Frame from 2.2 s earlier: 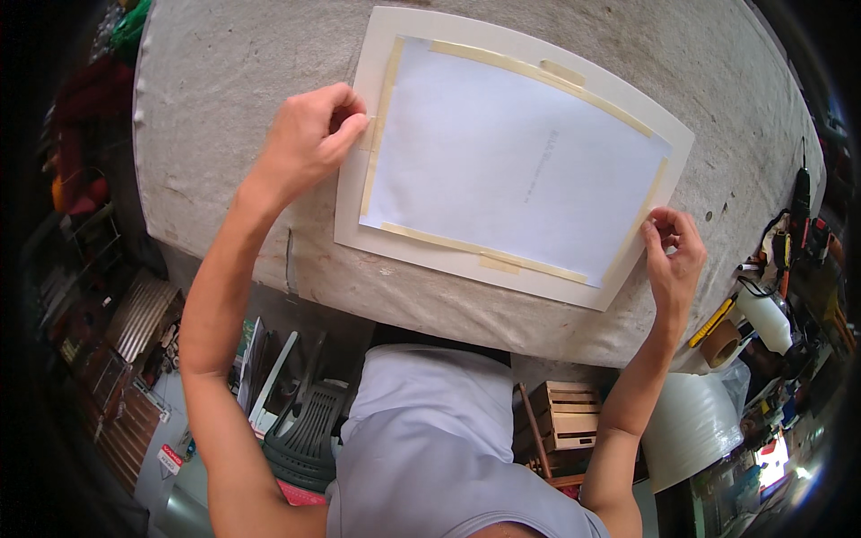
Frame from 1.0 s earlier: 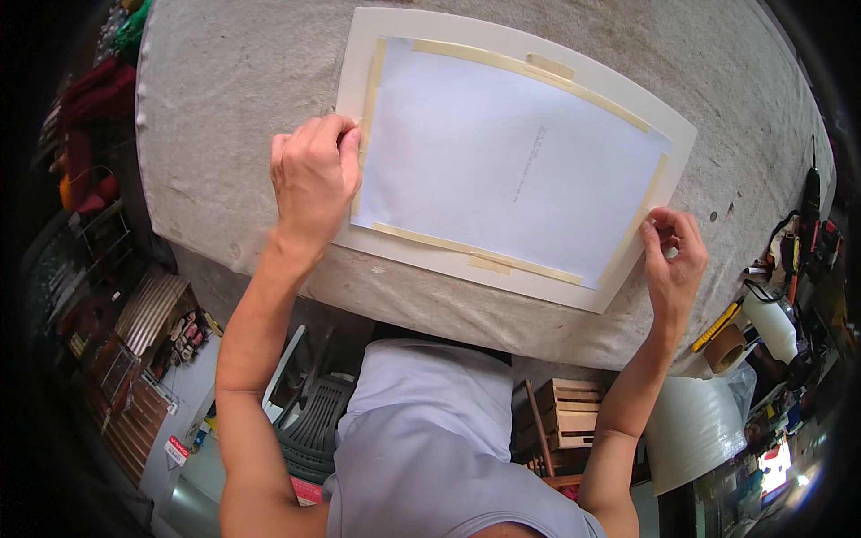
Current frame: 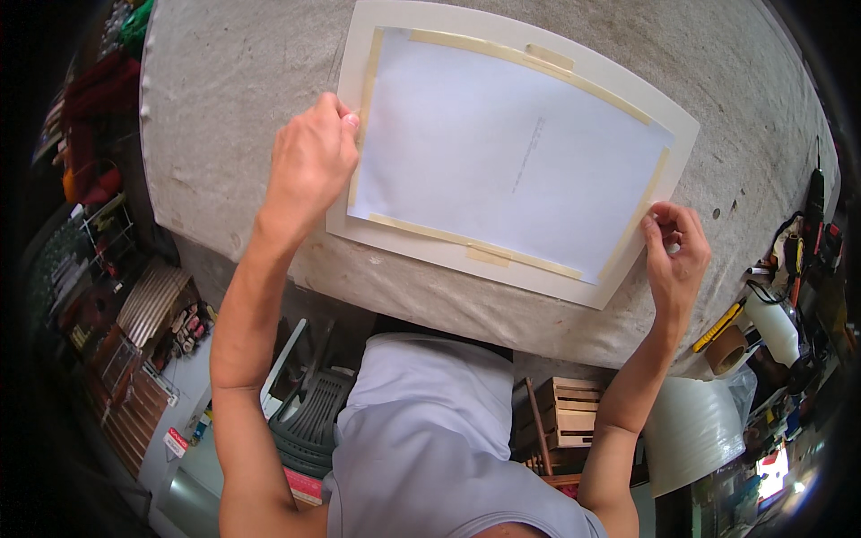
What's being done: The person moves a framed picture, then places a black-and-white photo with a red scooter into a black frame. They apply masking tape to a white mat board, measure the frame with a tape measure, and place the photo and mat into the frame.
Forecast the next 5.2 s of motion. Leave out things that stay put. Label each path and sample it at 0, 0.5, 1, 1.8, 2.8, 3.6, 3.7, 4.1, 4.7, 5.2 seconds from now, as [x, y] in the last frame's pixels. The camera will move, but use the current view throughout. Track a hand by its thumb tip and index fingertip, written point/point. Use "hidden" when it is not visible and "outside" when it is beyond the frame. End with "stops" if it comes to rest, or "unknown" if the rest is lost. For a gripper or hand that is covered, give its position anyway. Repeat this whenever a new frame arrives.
white mat board with taped paper: [511, 153] [511, 153] [511, 155] [510, 152] [512, 160] [501, 145] [501, 143] [502, 138] [492, 135] [488, 134]
left hand: [352, 113]/[340, 123] [355, 123]/[340, 110] [355, 127]/[356, 96] [353, 123]/[350, 94] [352, 124]/[342, 128] [358, 118]/[354, 122] [359, 118]/[356, 122] [364, 118]/[360, 123] [371, 117]/[365, 120] [372, 117]/[360, 120]
right hand: [652, 220]/[656, 210] [650, 218]/[656, 207] [651, 217]/[655, 207] [649, 217]/[655, 206] [649, 227]/[660, 182] [477, 170]/[544, 88] [461, 166]/[525, 82] [406, 159]/[450, 73] [386, 146]/[392, 56] [379, 147]/[388, 56]

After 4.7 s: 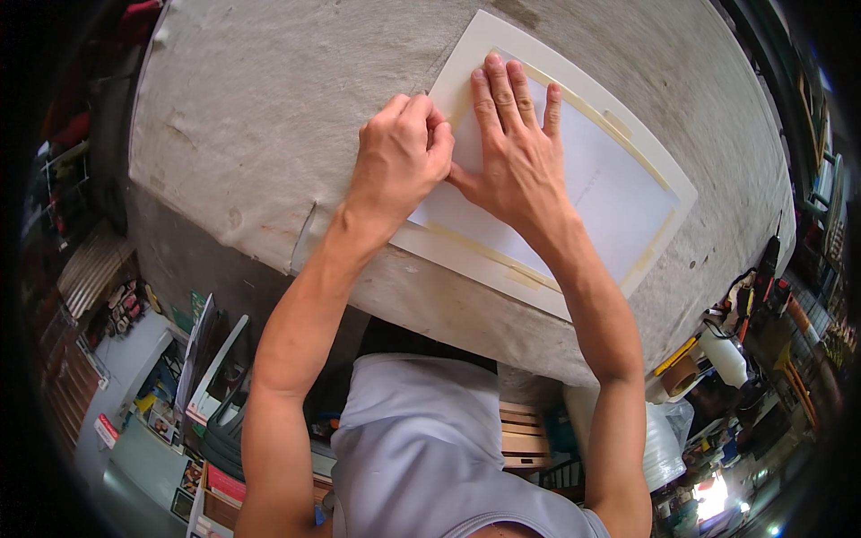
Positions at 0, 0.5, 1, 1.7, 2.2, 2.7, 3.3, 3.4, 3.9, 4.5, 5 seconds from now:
white mat board with taped paper: [554, 175] [553, 174] [546, 173] [547, 175] [547, 185] [549, 181] [556, 188] [555, 188] [560, 193] stops
left hand: [443, 124]/[434, 125] [443, 124]/[428, 123] [430, 132]/[438, 126] [435, 119]/[433, 104] [417, 146]/[434, 118] [415, 150]/[433, 117] [588, 112]/[588, 100] [594, 113]/[587, 109] [594, 110]/[590, 104] [598, 121]/[598, 115] [600, 122]/[599, 118]
right hand: [442, 157]/[481, 73] [436, 155]/[478, 71] [423, 159]/[474, 69] [519, 125]/[554, 67] [609, 120]/[604, 112] [611, 119]/[603, 113] [639, 153]/[640, 140] [636, 153]/[638, 138] [630, 147]/[631, 132] [618, 144]/[622, 125] [616, 143]/[618, 130]

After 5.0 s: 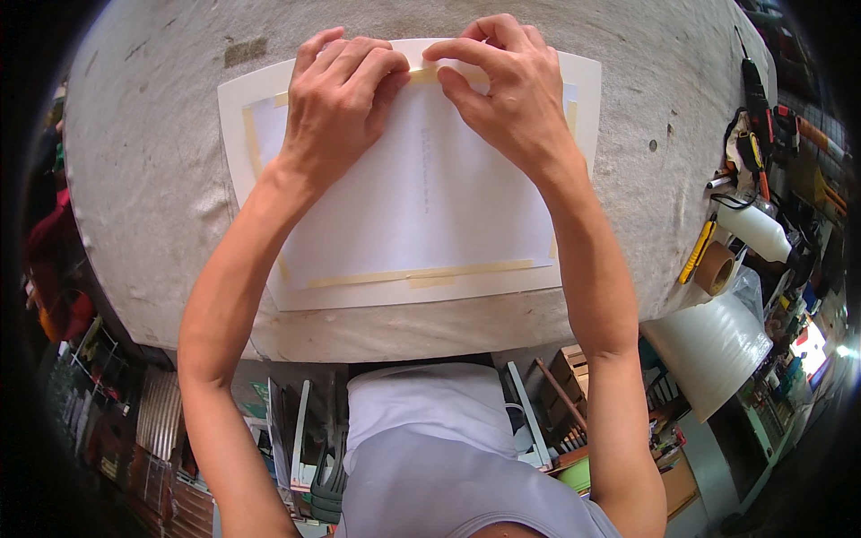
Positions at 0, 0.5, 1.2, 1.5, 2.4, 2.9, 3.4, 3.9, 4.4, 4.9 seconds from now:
white mat board with taped paper: [417, 174] [416, 173] [415, 170] [414, 170] [413, 169] [413, 168] [412, 173] [418, 164] [435, 186] [437, 185]
masking tape strip: [420, 73] [417, 72] [420, 74] [418, 74] [417, 64] [403, 64] [346, 250] stops
left hand: [404, 69]/[395, 69] [400, 72]/[395, 69] [402, 70]/[393, 69] [400, 69]/[392, 70] [394, 64]/[381, 39] [379, 64]/[357, 45] [372, 103]/[358, 80] [271, 254]/[251, 245] [413, 350]/[413, 346] [361, 324]/[335, 310]
right hand: [448, 73]/[437, 59] [441, 70]/[439, 68] [437, 74]/[437, 60] [440, 71]/[442, 68] [438, 67]/[445, 51] [441, 57]/[455, 56] [499, 75]/[507, 61] [580, 202]/[585, 189] [572, 60]/[571, 32] [543, 285]/[555, 268]

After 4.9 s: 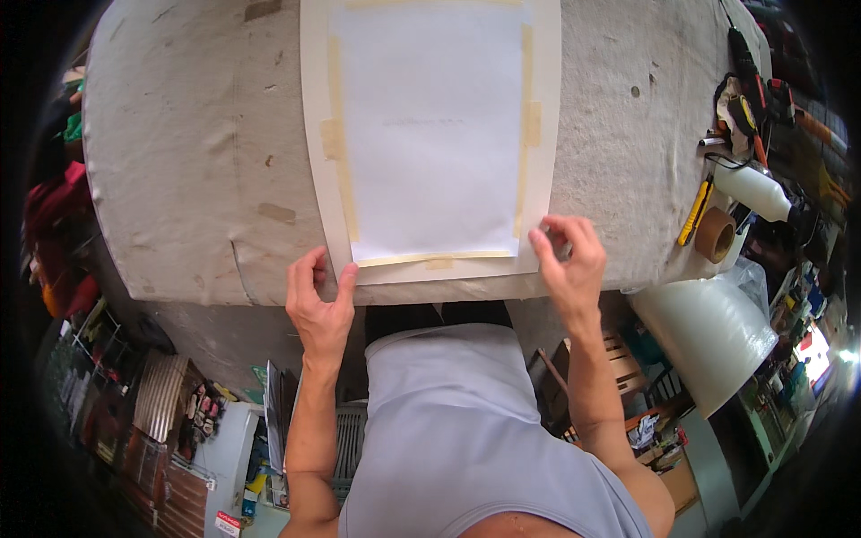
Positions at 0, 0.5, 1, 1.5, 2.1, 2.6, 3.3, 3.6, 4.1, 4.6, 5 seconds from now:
white mat board with taped paper: [430, 132] [415, 130] [412, 130] [411, 131] [414, 134] [415, 136] [416, 137] [409, 138] [392, 124] [381, 126] [438, 152]
left hand: [350, 265]/[325, 250] [376, 274]/[358, 267] [381, 271]/[368, 274] [382, 270]/[368, 272] [379, 274]/[370, 260] [385, 269]/[371, 261] [394, 290]/[336, 250] [447, 324]/[404, 274] [296, 212]/[246, 197] [261, 227]/[235, 221] [330, 307]/[324, 302]
right hand: [535, 232]/[547, 215] [531, 230]/[544, 220] [534, 226]/[542, 225] [529, 233]/[538, 233] [530, 228]/[541, 232] [529, 226]/[541, 228] [538, 237]/[559, 217] [574, 162]/[591, 140] [537, 189]/[549, 166] [546, 165]/[556, 141] [567, 118]/[568, 94]

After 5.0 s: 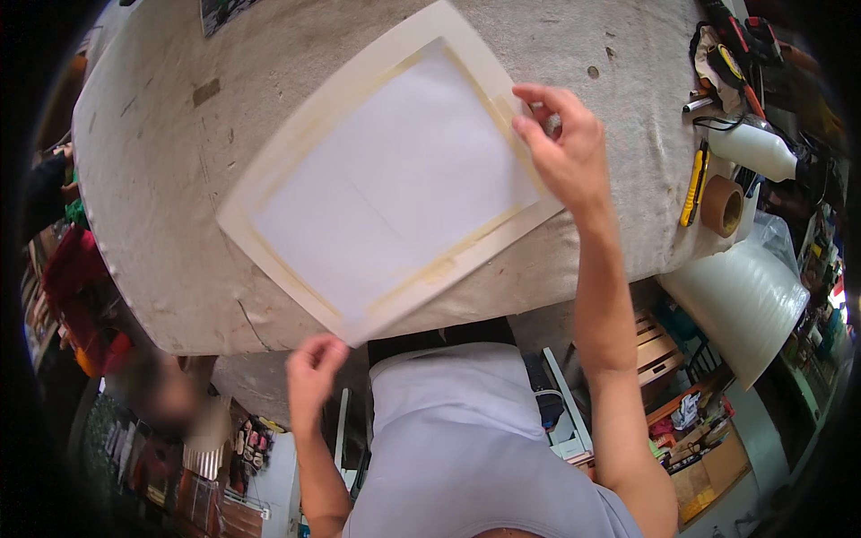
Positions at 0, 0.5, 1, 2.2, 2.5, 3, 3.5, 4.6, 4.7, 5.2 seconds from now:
white mat board with taped paper: [397, 188] [412, 203] stops
short masking tape piece: [509, 110] [490, 110] [491, 112] hidden hidden [487, 111] [496, 122] [591, 165] [535, 219] hidden
left hand: [337, 344]/[332, 340] [406, 160]/[387, 131] [430, 59]/[427, 50] [438, 75]/[431, 70] [470, 95]/[467, 91] [472, 103]/[465, 94] [473, 105]/[464, 93] [502, 135]/[494, 103] [519, 224]/[513, 181] [254, 227]/[266, 254]
right hand: [520, 122]/[517, 94] [500, 109]/[494, 100] [500, 109]/[495, 104] [506, 115]/[505, 111] [500, 115]/[498, 105] [499, 121]/[503, 115] [516, 131]/[511, 124] [582, 182]/[596, 165] [534, 229]/[547, 204] [397, 207]/[392, 177]

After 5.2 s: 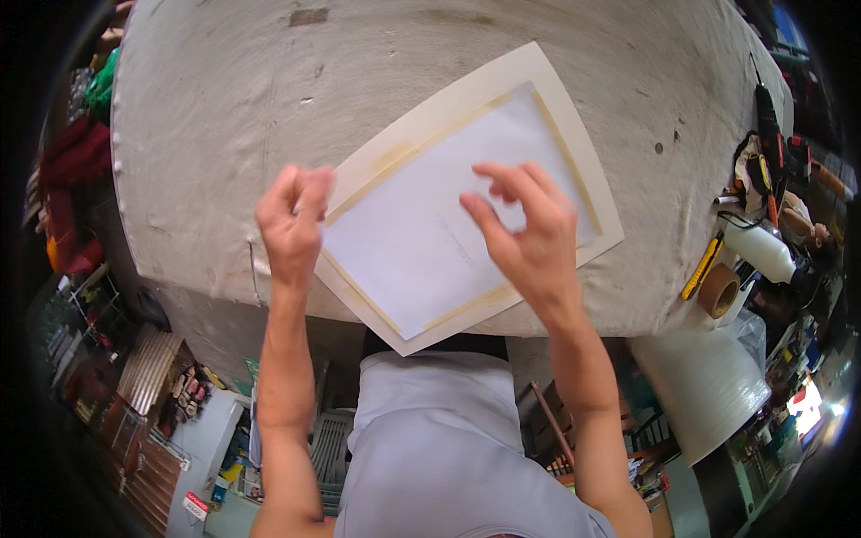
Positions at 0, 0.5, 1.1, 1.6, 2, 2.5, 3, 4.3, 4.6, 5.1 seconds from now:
masking tape strip: [393, 155] [416, 139] [418, 147] [409, 145] [410, 144] hidden hidden [411, 154] [394, 161] [368, 178]
left hand: [312, 176]/[313, 209] [408, 145]/[410, 139] [404, 153]/[410, 143] [401, 153]/[408, 140] [401, 149]/[406, 136] [407, 141]/[403, 141] [401, 146]/[404, 142] [392, 160]/[406, 151] [377, 170]/[385, 161] [338, 192]/[341, 185]
right hand: [469, 207]/[477, 178] [442, 145]/[438, 136] [439, 144]/[437, 140] [441, 143]/[437, 138] stops

